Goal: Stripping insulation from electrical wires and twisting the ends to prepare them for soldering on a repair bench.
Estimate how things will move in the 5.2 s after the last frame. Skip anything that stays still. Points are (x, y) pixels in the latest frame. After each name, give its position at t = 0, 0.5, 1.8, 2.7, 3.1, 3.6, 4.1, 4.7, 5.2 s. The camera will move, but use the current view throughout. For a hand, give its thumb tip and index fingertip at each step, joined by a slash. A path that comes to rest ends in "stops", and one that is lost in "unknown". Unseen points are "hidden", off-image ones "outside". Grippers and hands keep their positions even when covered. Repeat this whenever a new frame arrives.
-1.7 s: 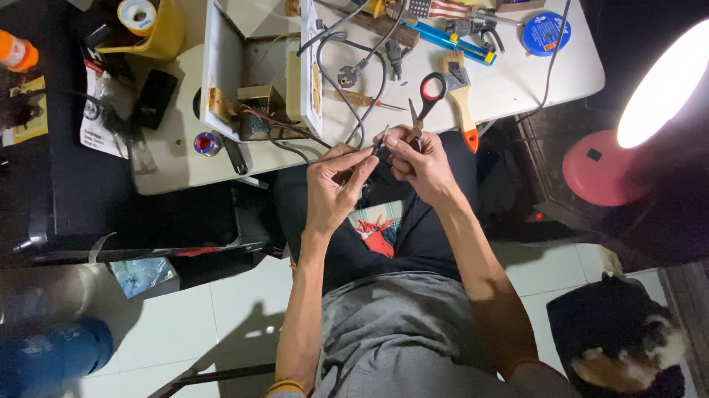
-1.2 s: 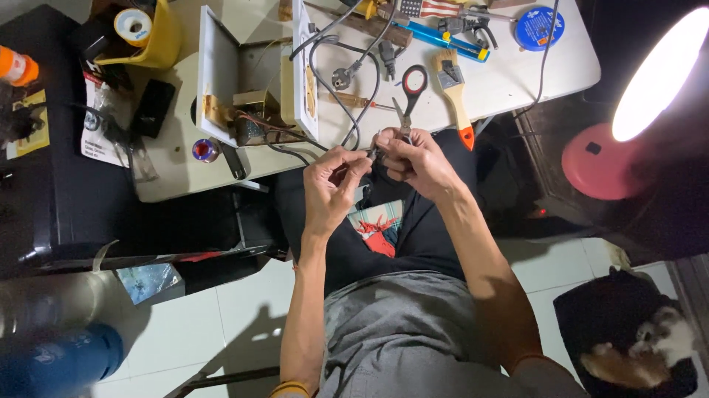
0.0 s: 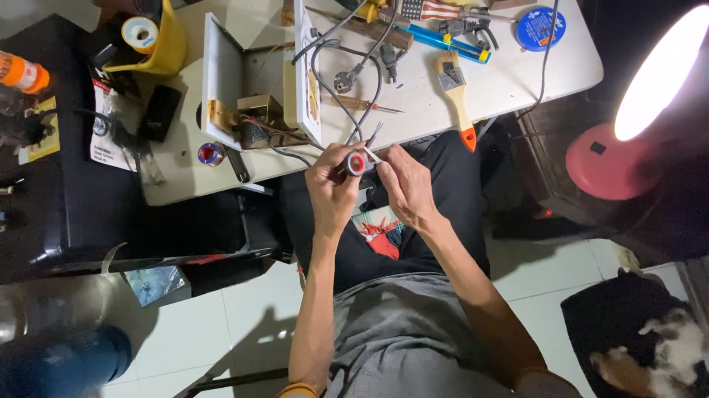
red and black handled scissors: (368, 161) (366, 158) (397, 127) (401, 114) (401, 119) (357, 151) (360, 150) (359, 146) (401, 116)
left hand: (364, 154)/(367, 146) (365, 155)/(365, 150) (359, 155)/(364, 150) (365, 151)/(366, 147) (359, 145)/(361, 140) (351, 150)/(352, 139) (355, 151)/(356, 145) (352, 150)/(358, 151) (362, 149)/(363, 147)
right hand: (381, 160)/(376, 169) (378, 162)/(376, 160) (395, 131)/(372, 156) (377, 135)/(387, 148) (381, 130)/(373, 141) (369, 157)/(367, 155) (370, 155)/(372, 163) (368, 149)/(368, 166) (375, 132)/(378, 141)

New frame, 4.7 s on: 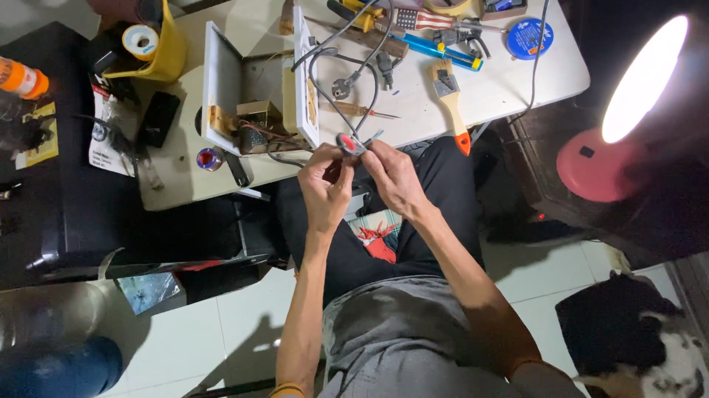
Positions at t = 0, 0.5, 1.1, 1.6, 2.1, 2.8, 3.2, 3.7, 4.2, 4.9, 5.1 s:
red and black handled scissors: (359, 149) (399, 119) (394, 121) (410, 114) (407, 116) (414, 119) (388, 149) (383, 155) (380, 156) (381, 155) (376, 152)
black two-wire electrical cable: (364, 146) (364, 147) (365, 149) (379, 152) (387, 147) stops
left hand: (352, 153)/(358, 153) (362, 151)/(363, 150) (359, 152)/(363, 156) (378, 152)/(382, 159) (384, 150)/(388, 150) (384, 148)/(386, 143) (382, 152)/(382, 141) (383, 150)/(384, 140) (386, 153)/(384, 142) (382, 156)/(385, 147) (380, 158)/(384, 148)
right hand: (368, 151)/(367, 168) (374, 135)/(377, 144) (372, 136)/(386, 154) (378, 131)/(384, 133) (375, 127)/(389, 140) (396, 125)/(392, 143) (400, 153)/(397, 153) (397, 154)/(394, 155) (397, 155)/(394, 155) (392, 152)/(393, 155) (388, 151)/(391, 152)

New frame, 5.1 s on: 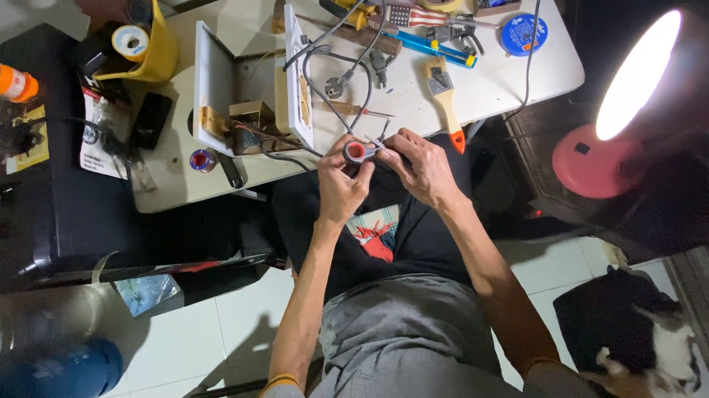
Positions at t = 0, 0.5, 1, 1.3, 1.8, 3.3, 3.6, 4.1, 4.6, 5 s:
red and black handled scissors: (369, 151) (402, 118) (401, 117) (403, 119) (383, 148) (369, 146) (416, 123) (400, 120) stops
black two-wire electrical cable: (380, 140) (377, 146) (377, 145) (379, 146) (374, 136) (378, 145) (374, 146) (375, 149) (372, 152) (369, 150)
right hand: (381, 150)/(384, 152) (375, 131)/(382, 139) (378, 127)/(389, 146) (383, 126)/(394, 147) (401, 147)/(392, 154) (379, 151)/(388, 161) (393, 135)/(390, 143) (382, 135)/(387, 150) (376, 137)/(381, 155) (374, 137)/(387, 155)

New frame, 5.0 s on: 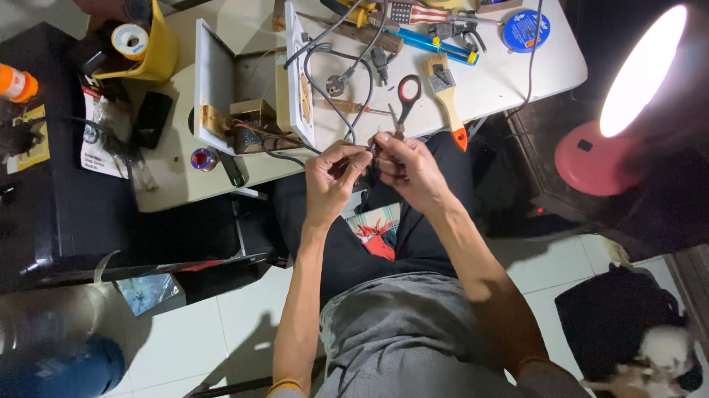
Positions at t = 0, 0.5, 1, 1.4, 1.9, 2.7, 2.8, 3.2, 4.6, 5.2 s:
red and black handled scissors: (400, 123) (404, 109) (386, 137) (370, 140) (376, 122) (373, 127) (362, 143) (352, 147) (348, 142) (389, 108)
black two-wire electrical cable: (371, 148) (373, 146) (366, 151) (358, 156) (364, 148) (352, 132) stops
left hand: (370, 155)/(370, 155) (373, 155)/(373, 151) (362, 154)/(363, 152) (358, 158)/(361, 154) (360, 147)/(364, 152) (351, 132)/(352, 126) (343, 131)/(347, 124) (348, 140)/(346, 128) (351, 151)/(355, 146) (342, 144)/(345, 135)
right hand: (377, 135)/(389, 152) (375, 138)/(377, 127) (377, 148)/(392, 142) (382, 138)/(378, 131) (365, 138)/(378, 149) (383, 139)/(382, 135) (373, 152)/(373, 141) (368, 151)/(360, 138) (360, 148)/(354, 148) (362, 127)/(360, 118)

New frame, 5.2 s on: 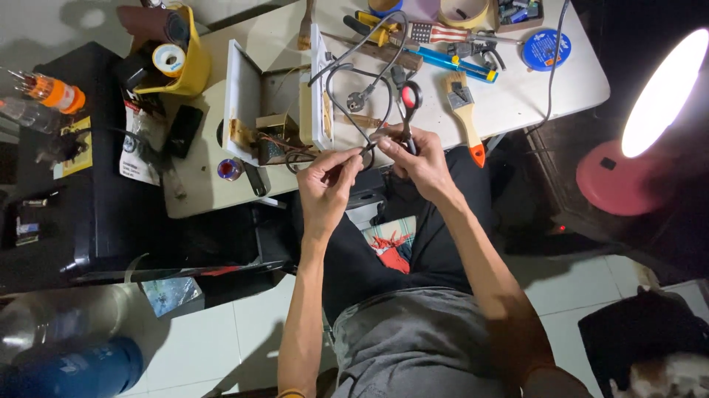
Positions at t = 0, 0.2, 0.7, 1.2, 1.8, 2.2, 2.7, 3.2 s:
red and black handled scissors: (407, 124) (407, 120) (404, 122) (406, 119) (402, 118) (363, 157) (365, 157) (359, 153)
left hand: (360, 158)/(363, 149) (370, 156)/(368, 148) (372, 156)/(376, 156) (373, 157)/(377, 155) (366, 146)/(368, 141) (359, 149)/(363, 146) (361, 155)/(368, 150) (358, 158)/(365, 157)
right hand: (380, 142)/(378, 133) (381, 138)/(381, 139) (381, 140)/(383, 147) (383, 138)/(391, 153) (398, 133)/(384, 140) (378, 163)/(374, 157) (378, 162)/(375, 160) (371, 160)/(376, 165)

